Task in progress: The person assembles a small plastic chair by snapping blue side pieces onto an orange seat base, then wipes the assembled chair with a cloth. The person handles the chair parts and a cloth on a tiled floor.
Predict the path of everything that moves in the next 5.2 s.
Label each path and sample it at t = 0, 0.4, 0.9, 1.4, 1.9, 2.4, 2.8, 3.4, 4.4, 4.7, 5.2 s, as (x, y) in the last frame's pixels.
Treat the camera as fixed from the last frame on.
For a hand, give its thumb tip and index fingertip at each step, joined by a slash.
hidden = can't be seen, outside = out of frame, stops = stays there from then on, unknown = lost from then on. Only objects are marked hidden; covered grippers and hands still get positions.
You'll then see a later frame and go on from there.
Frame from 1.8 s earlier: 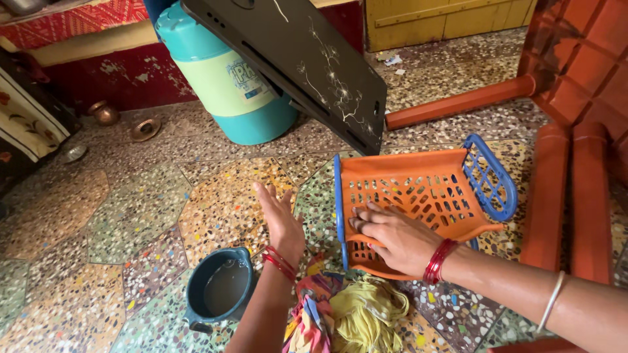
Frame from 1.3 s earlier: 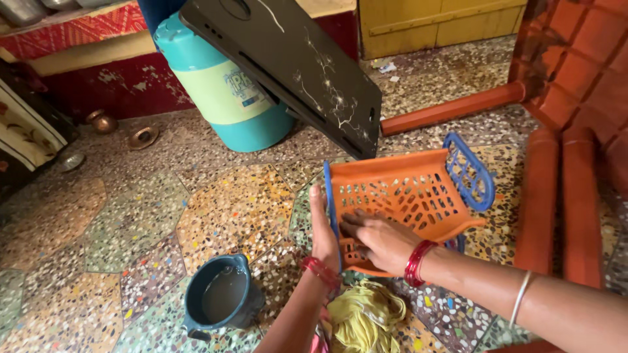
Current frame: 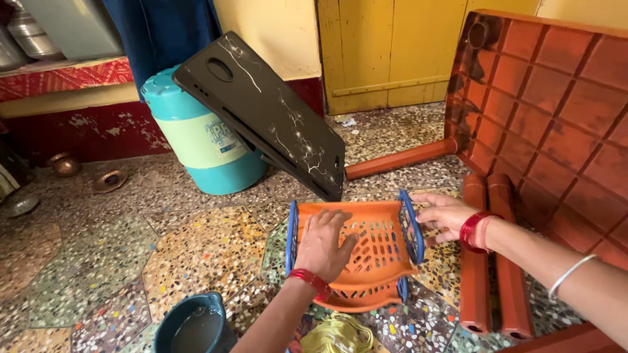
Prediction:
orange plastic rack with blue sides: (357, 243) (363, 257) (358, 258) (363, 267) (356, 258) (353, 257) stops
left hand: (355, 237)/(347, 214) (382, 233)/(380, 218) (408, 239)/(410, 223) (408, 231)/(405, 230) (390, 211)/(392, 211) (387, 211)/(390, 211) (387, 209)/(389, 207) (341, 202)/(340, 187) (387, 212)/(389, 212) stops
right hand: (417, 217)/(407, 200) (419, 228)/(417, 216) (424, 229)/(421, 215) (427, 234)/(419, 217) (420, 231)/(411, 217) (414, 231)/(405, 217) (412, 232)/(402, 218) (414, 203)/(407, 218) (407, 211)/(400, 212) stops

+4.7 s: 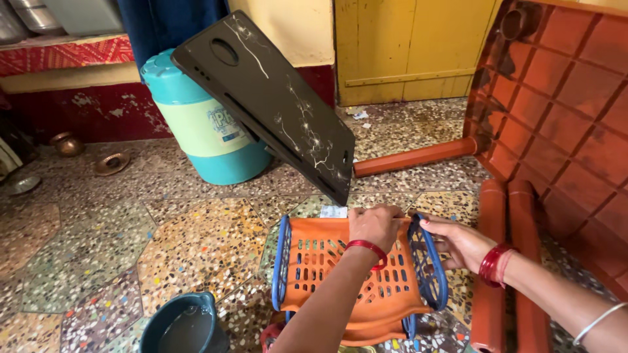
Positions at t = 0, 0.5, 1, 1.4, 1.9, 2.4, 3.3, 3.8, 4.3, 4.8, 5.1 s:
orange plastic rack with blue sides: (355, 267) (356, 267) (357, 264) (356, 262) (344, 266) (345, 264) (346, 254) (350, 257) (350, 268) (346, 267) (357, 270)
left hand: (400, 219)/(401, 218) (399, 219)/(401, 221) (398, 219)/(413, 208) (407, 223)/(416, 210) (400, 218)/(410, 192) (391, 223)/(399, 194) (404, 295)/(408, 285) (407, 296)/(408, 288) (473, 292)/(460, 299) (239, 211)/(242, 210) (268, 238)/(307, 236)
right hand: (424, 222)/(413, 223) (422, 219)/(413, 222) (426, 210)/(411, 223) (431, 197)/(419, 208) (422, 183)/(402, 203) (417, 190)/(399, 214) (426, 229)/(412, 249) (435, 229)/(414, 249) (453, 209)/(444, 191) (518, 216)/(493, 220) (458, 230)/(432, 245)

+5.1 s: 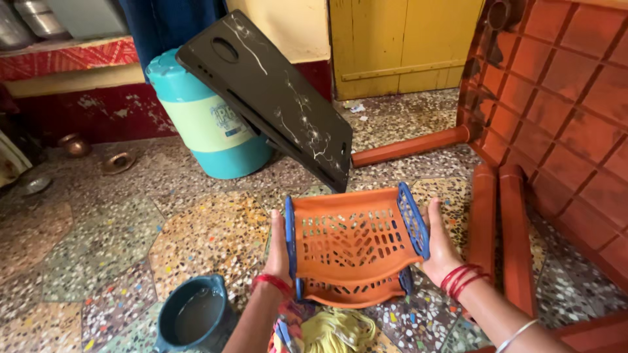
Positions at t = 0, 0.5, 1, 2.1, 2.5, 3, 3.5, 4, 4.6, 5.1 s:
orange plastic rack with blue sides: (353, 239) (356, 223) (355, 226) (359, 228) (356, 228) (355, 227) (355, 226) (352, 233) stops
left hand: (270, 213)/(305, 213) (383, 248)/(382, 237) (406, 265)/(404, 256) (410, 261)/(412, 252) (411, 259)/(411, 253) (408, 260)/(409, 255) (407, 261)/(406, 257) (410, 261)/(405, 257) (409, 263)/(408, 258) (416, 260)/(409, 255)
right hand: (444, 199)/(422, 216) (429, 196)/(405, 204) (419, 196)/(405, 205) (422, 220)/(414, 213) (413, 210)/(404, 202) (414, 208)/(402, 200) (417, 209)/(404, 201) (411, 208)/(400, 206) stops

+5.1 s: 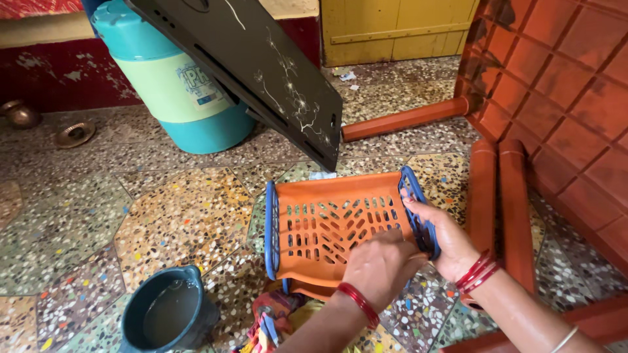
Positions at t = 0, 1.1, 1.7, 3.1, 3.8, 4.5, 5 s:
orange plastic rack with blue sides: (345, 229) (347, 228) (345, 226) (346, 225) (346, 225) (361, 222) (363, 223)
left hand: (422, 262)/(414, 256) (412, 271)/(410, 257) (411, 261)/(405, 259) (406, 244)/(398, 227) (221, 204)/(255, 199) (266, 187)/(293, 176) (248, 187)/(266, 186)
right hand: (412, 203)/(399, 199) (423, 194)/(404, 198) (432, 192)/(410, 197) (430, 193)/(416, 202) (503, 180)/(473, 182) (449, 189)/(415, 191) (500, 176)/(473, 182)

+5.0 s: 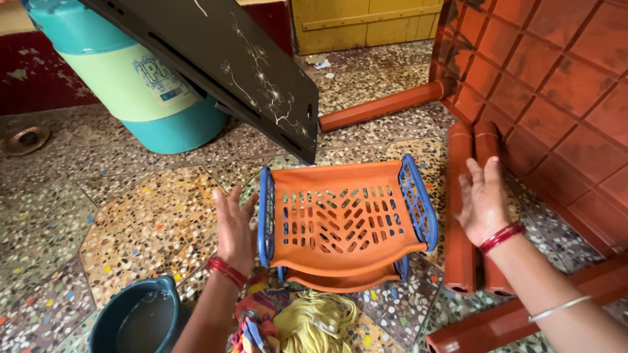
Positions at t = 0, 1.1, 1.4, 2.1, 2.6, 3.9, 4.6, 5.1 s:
orange plastic rack with blue sides: (343, 218) (354, 220) (347, 219) (348, 220) (351, 226) (373, 226) (371, 233) (366, 216)
left hand: (218, 188)/(240, 184) (245, 163)/(275, 167) (231, 175)/(258, 175) (251, 174)/(279, 172) (235, 172)/(265, 173) (286, 172)/(315, 181) (302, 191)/(291, 187) (295, 186)/(278, 161)
right hand: (478, 162)/(451, 169) (454, 159)/(430, 174) (467, 159)/(429, 156) (438, 173)/(410, 169) (489, 167)/(458, 163) (456, 167)/(427, 167) (429, 203)/(427, 182) (439, 189)/(441, 136)

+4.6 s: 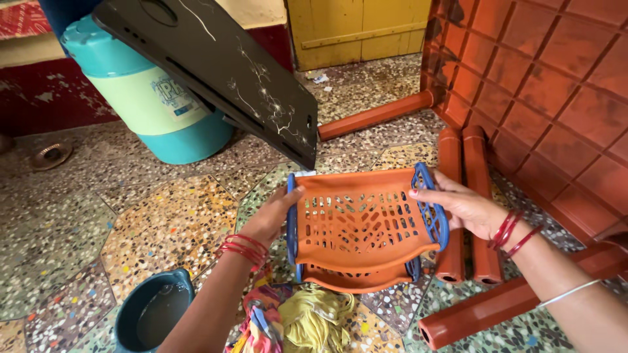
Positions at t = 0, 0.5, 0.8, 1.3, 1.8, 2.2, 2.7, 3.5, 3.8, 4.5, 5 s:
orange plastic rack with blue sides: (363, 222) (358, 206) (353, 188) (351, 184) (351, 184) (351, 184) (351, 184) (351, 177) (353, 181) (348, 190) (343, 193)
pink multicolored cloth: (261, 318) (261, 318) (261, 318) (261, 318) (274, 325) (261, 303) (372, 256) (318, 164) (313, 177) (366, 201) (327, 173)
left hand: (301, 187)/(293, 186) (296, 184)/(280, 163) (300, 179)/(278, 153) (297, 176)/(265, 148) (319, 310)/(308, 261) (269, 285)/(263, 271) (390, 256)/(368, 210) (341, 163)/(317, 131) (358, 177)/(322, 156) (363, 223)/(374, 202) (311, 190)/(327, 172)
right hand: (412, 192)/(413, 176) (421, 180)/(422, 134) (402, 172)/(414, 126) (376, 209)/(394, 146) (347, 266)/(347, 194) (334, 294)/(337, 218) (395, 197)/(358, 235) (396, 183)/(401, 159) (405, 186)/(403, 161) (410, 180)/(405, 155) (390, 195)/(392, 174)

